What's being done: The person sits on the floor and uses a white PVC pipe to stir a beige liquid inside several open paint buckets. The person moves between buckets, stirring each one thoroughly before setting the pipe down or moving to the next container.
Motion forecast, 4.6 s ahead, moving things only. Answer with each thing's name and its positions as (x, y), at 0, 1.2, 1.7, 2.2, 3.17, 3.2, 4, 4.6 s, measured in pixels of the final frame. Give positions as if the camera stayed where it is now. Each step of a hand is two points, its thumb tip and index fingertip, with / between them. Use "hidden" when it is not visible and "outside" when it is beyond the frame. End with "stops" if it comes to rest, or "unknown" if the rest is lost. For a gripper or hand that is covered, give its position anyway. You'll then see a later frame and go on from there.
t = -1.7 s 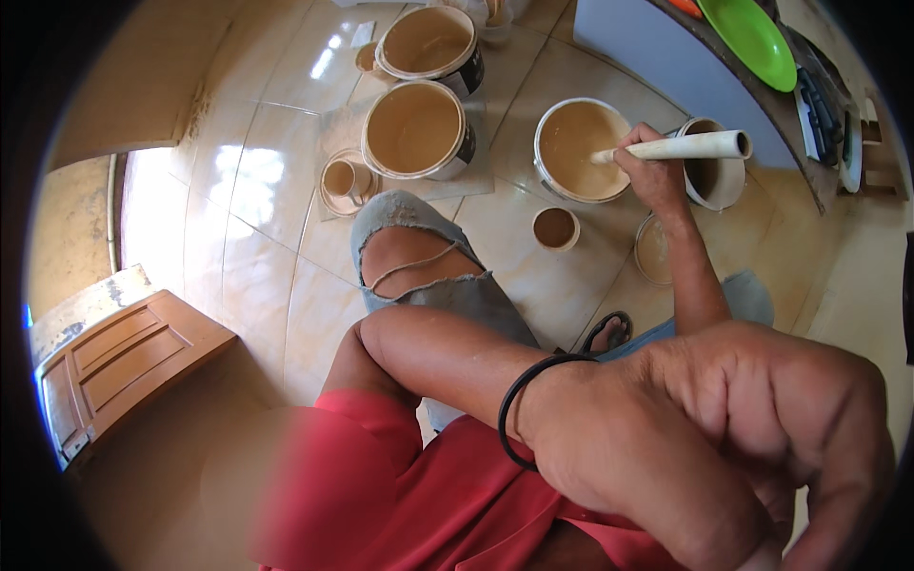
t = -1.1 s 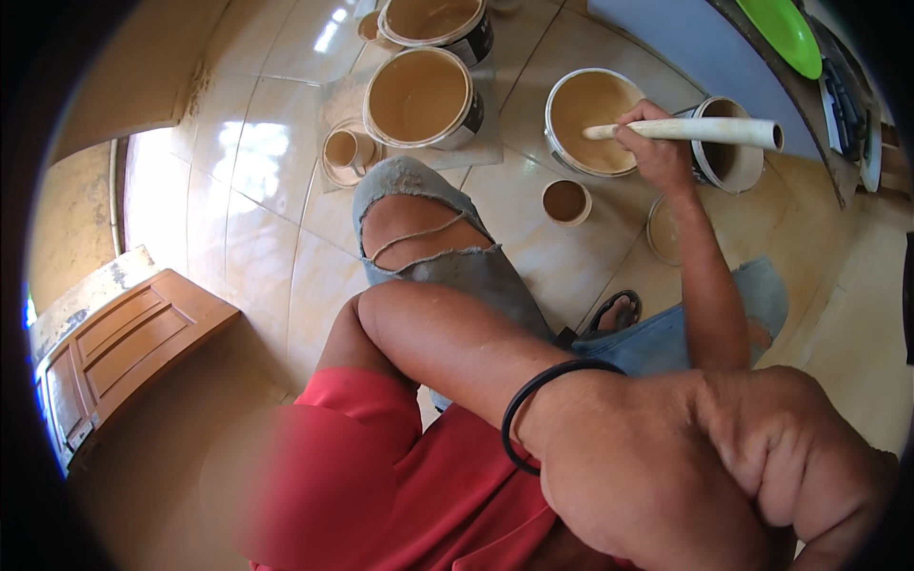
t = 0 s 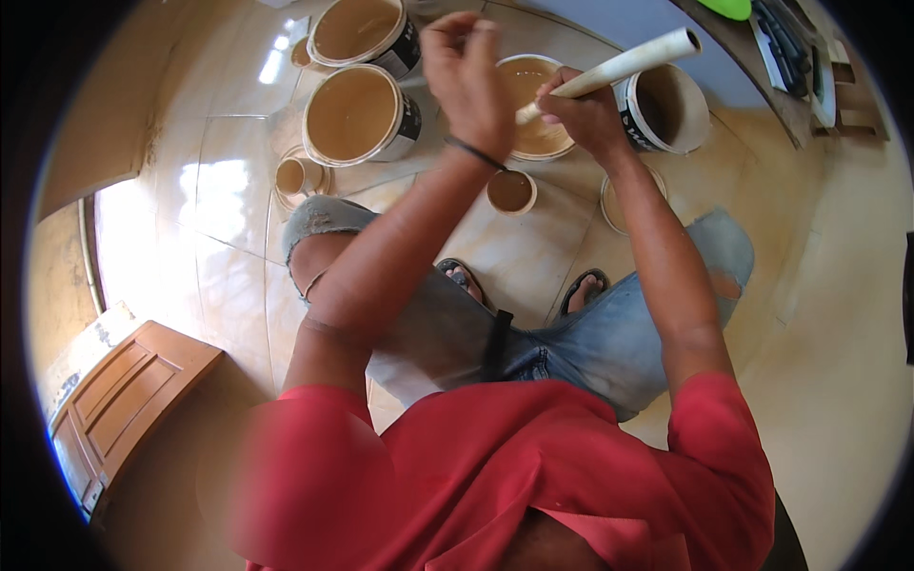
white PVC pipe: (600, 77) (611, 87) (605, 93) (604, 73) (631, 86) (631, 86) (639, 121) (657, 220)
white bucket of beige paint: (531, 108) (531, 108) (531, 108) (531, 108) (540, 126) (541, 125) (551, 145) (577, 197)
small paint-stained plastic cup: (511, 191) (511, 191) (505, 194) (462, 171) (441, 156) stops
left hand: (485, 35)/(474, 28) (454, 171)/(455, 172) (501, 224)/(482, 170) (478, 190)/(456, 169) (481, 165)/(506, 172) (477, 161)/(502, 167) (503, 76)/(513, 113) (535, 117)/(519, 163)
right hand: (537, 100)/(541, 97) (561, 106)/(563, 104) (554, 108)/(558, 103) (564, 110)/(567, 110) (583, 110)/(587, 107) (583, 110)/(585, 107) (584, 140)/(591, 137) (597, 214)/(605, 212)

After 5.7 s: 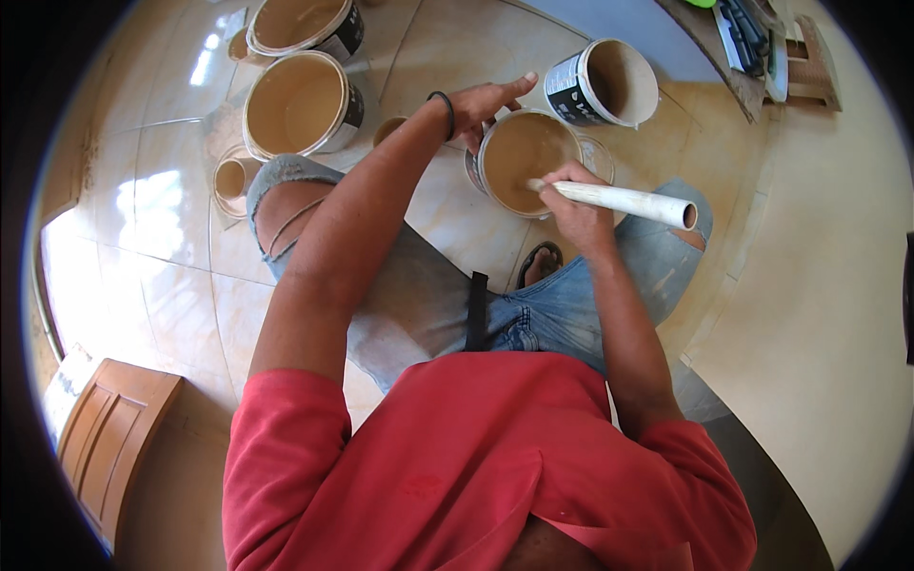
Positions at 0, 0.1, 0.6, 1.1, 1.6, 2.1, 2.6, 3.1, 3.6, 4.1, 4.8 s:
white PVC pipe: (611, 198) (606, 186) (603, 182) (604, 185) (616, 190) (605, 184) (629, 178) (637, 189) (632, 187) (628, 184) (645, 183)
right hand: (548, 183)/(553, 179) (537, 173)/(542, 170) (539, 173)/(544, 170) (542, 169)/(547, 166) (553, 162)/(557, 159) (541, 166)/(545, 165) (571, 160)/(577, 158) (577, 170)/(582, 166) (575, 166)/(577, 162) (564, 171)/(566, 167) (579, 174)/(580, 171)

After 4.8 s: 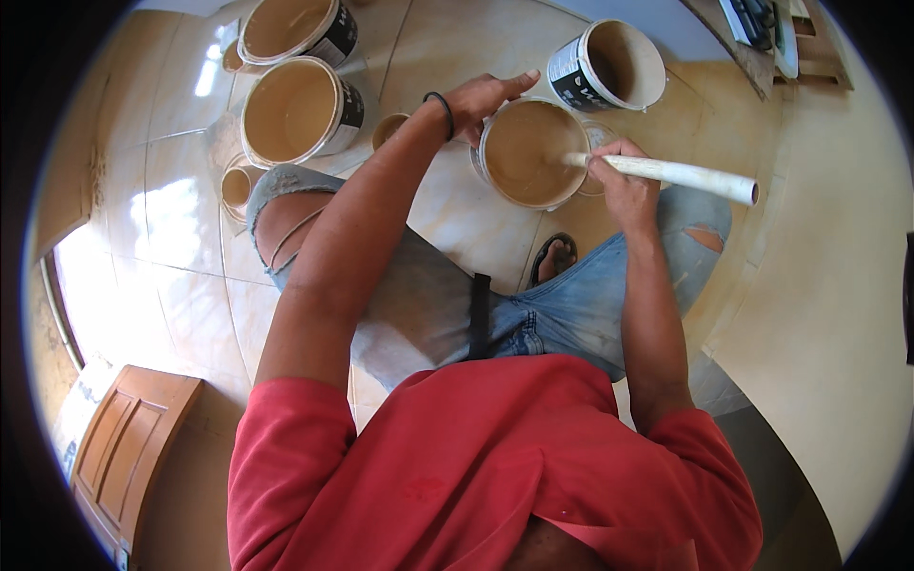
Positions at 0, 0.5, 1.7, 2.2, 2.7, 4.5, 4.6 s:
white PVC pipe: (657, 170) (649, 172) (627, 182) (634, 176) (633, 161) (616, 151) (618, 157)
right hand: (587, 163)/(588, 160) (583, 156)/(584, 153) (560, 160)/(563, 154) (567, 154)/(572, 150) (597, 146)/(594, 158) (583, 124)/(596, 156) (589, 124)/(600, 157)

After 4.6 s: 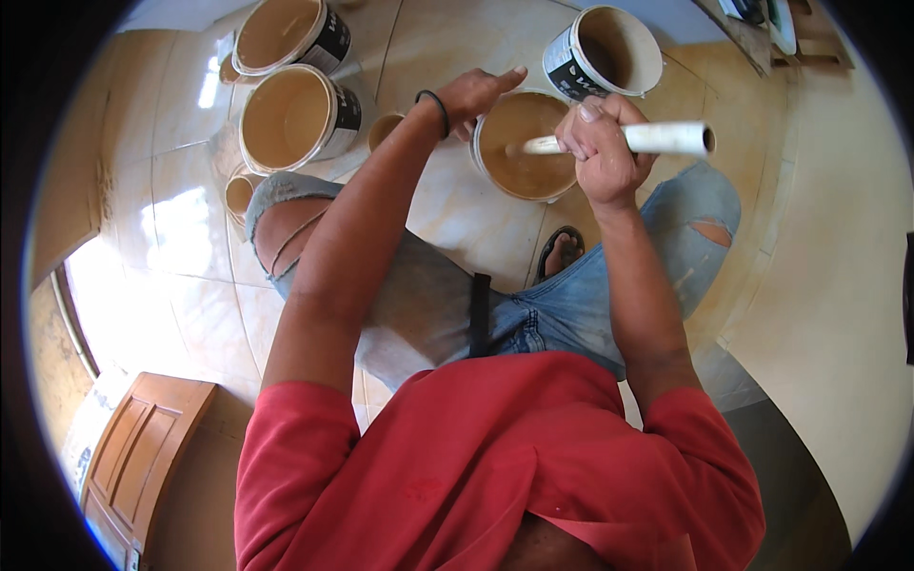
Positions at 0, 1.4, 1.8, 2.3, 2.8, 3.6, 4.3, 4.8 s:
white PVC pipe: (614, 140) (480, 94) (496, 108) (504, 102) (515, 102) (541, 74) (505, 63) (499, 86)
left hand: (528, 74)/(506, 89) (528, 90)/(519, 114) (547, 110)/(537, 133) (558, 106)/(546, 128) (564, 100)/(554, 123) (578, 74)/(564, 96) (550, 65)/(538, 92) (544, 91)/(533, 114)
right hand: (582, 107)/(596, 141) (666, 75)/(669, 88) (661, 75)/(667, 88) (656, 73)/(662, 88) (649, 73)/(660, 90) (634, 71)/(647, 87) (642, 78)/(654, 93) (645, 78)/(657, 94)

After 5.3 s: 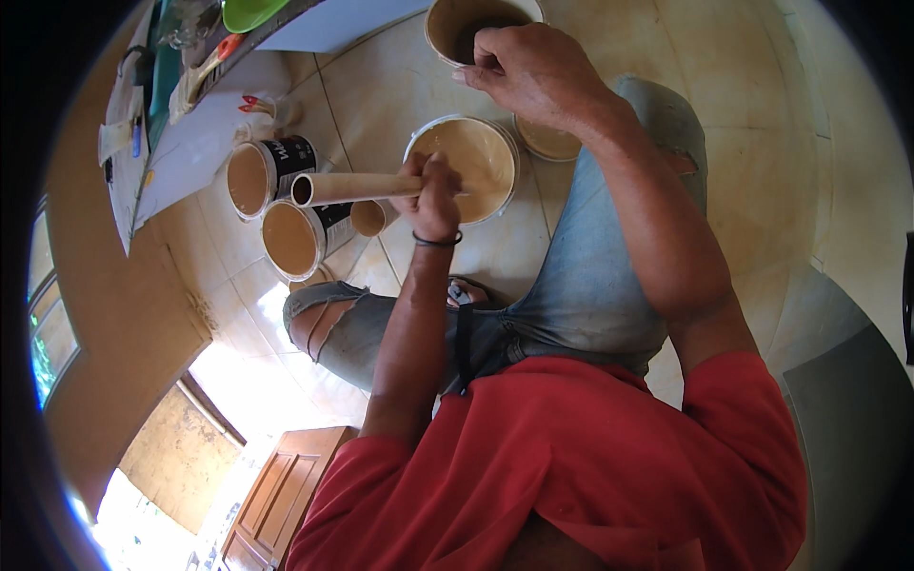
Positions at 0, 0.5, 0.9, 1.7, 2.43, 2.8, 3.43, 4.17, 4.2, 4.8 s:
white PVC pipe: (388, 186) (397, 172) (364, 165) (437, 117) (449, 155) (437, 162) (433, 153) (423, 149) stops
left hand: (431, 152)/(433, 176) (444, 137)/(448, 162) (406, 126)/(411, 150) (459, 179)/(441, 138) (411, 298)/(398, 285) (404, 306)/(391, 300) (389, 294)/(380, 289) stops
right hand: (458, 75)/(494, 72) (455, 77)/(491, 73) (443, 72)/(478, 71) (419, 164)/(425, 147) (411, 179)/(438, 175) (411, 180)/(442, 180) (402, 164)/(433, 164) (401, 155)/(431, 155) (400, 162)/(430, 161) (399, 161)/(428, 162)

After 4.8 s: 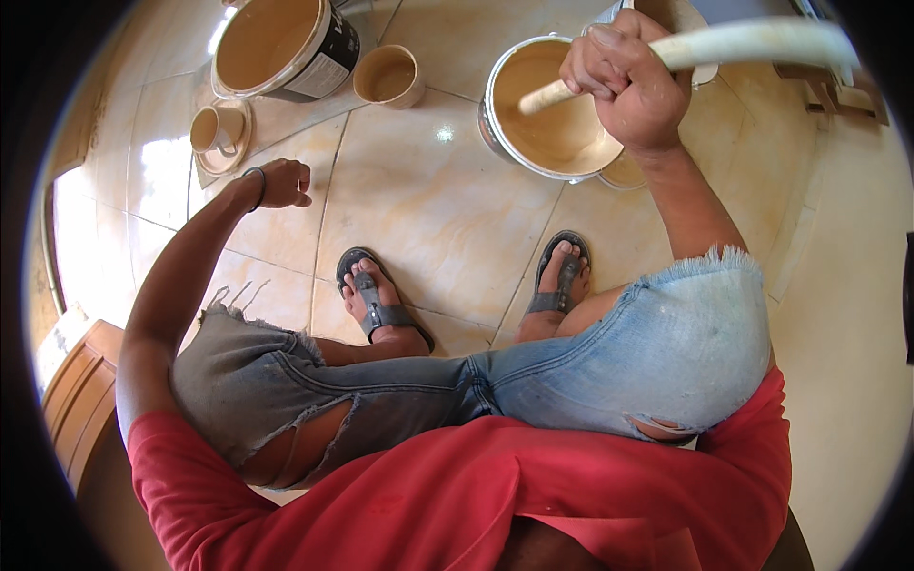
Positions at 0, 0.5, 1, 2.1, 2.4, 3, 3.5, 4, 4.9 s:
white PVC pipe: (650, 57) (647, 53) (660, 55) (681, 55) (650, 50) (670, 56) (671, 56) (672, 58) (658, 47)
right hand: (606, 31)/(632, 67) (600, 23)/(629, 62) (626, 16)/(649, 54) (649, 10)/(661, 48) (617, 14)/(642, 51) (619, 16)/(640, 54) (623, 17)/(641, 55) (618, 16)/(639, 48) (624, 8)/(648, 45)

